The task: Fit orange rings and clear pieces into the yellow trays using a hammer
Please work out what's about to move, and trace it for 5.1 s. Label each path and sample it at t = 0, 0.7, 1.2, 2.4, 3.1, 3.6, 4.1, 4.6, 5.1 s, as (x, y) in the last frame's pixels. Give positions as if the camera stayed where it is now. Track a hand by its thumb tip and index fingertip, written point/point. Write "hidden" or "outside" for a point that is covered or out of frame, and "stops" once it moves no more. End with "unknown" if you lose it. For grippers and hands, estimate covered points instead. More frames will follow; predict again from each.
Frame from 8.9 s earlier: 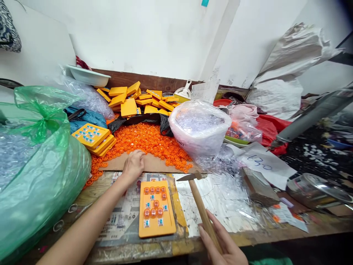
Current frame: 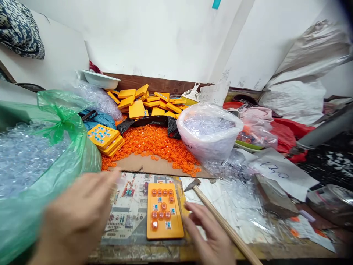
yellow tray with orange rings: (164, 211) (164, 211) (164, 211) (165, 217) (166, 217) (168, 215) (168, 188) (166, 189) (162, 187)
left hand: (120, 196)/(135, 180) (153, 200)/(158, 198) (155, 204)/(158, 203) (163, 202)/(161, 190) (161, 202)/(163, 186) (166, 204)/(160, 181) (164, 176)/(163, 172) (163, 178)/(159, 168) (161, 178)/(157, 168)
right hand: (189, 218)/(186, 205) (156, 202)/(152, 201) (158, 203)/(153, 206) (223, 179)/(223, 178) (167, 208)/(161, 208) (168, 204)/(183, 182) (197, 145)/(202, 137) (198, 122)/(200, 121) (181, 187)/(176, 189)

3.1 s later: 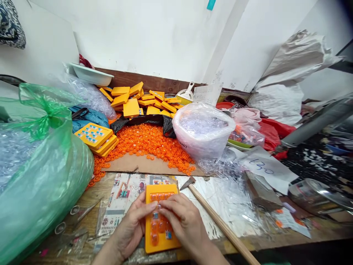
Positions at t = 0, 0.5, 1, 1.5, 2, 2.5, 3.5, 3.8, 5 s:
yellow tray with orange rings: (163, 217) (165, 215) (164, 188) (162, 189) (158, 187) (158, 191) stops
left hand: (158, 202)/(159, 186) (163, 204)/(156, 181) (161, 176)/(160, 171) (160, 178)/(155, 168) (158, 178)/(153, 168) (160, 181)/(154, 170) (161, 188)/(152, 168) (163, 188)/(152, 167) (163, 191)/(153, 169)
right hand: (164, 208)/(158, 208) (166, 204)/(179, 181) (193, 143)/(197, 136) (193, 121)/(195, 120) (177, 187)/(172, 188) (175, 195)/(173, 185) (167, 195)/(173, 180) (167, 198)/(170, 182) (170, 196)/(171, 181)

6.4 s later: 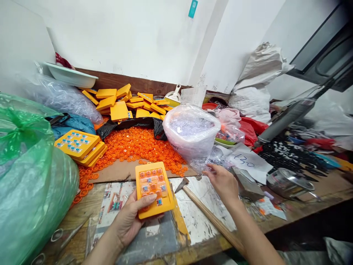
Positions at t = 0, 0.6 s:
right hand: (201, 170)/(202, 167) (165, 202)/(160, 203)

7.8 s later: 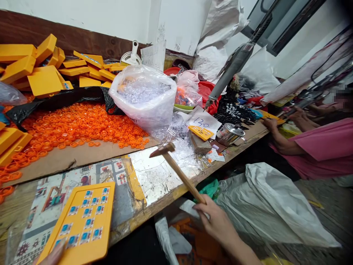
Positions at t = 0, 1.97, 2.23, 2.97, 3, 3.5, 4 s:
wooden-handled hammer: (185, 179) (162, 178) (162, 178) (162, 178) (162, 178) (170, 169) (166, 166)
yellow tray with blue switches: hidden (47, 231) (64, 224) stops
yellow tray with blue switches: hidden hidden (146, 195) (118, 189) stops

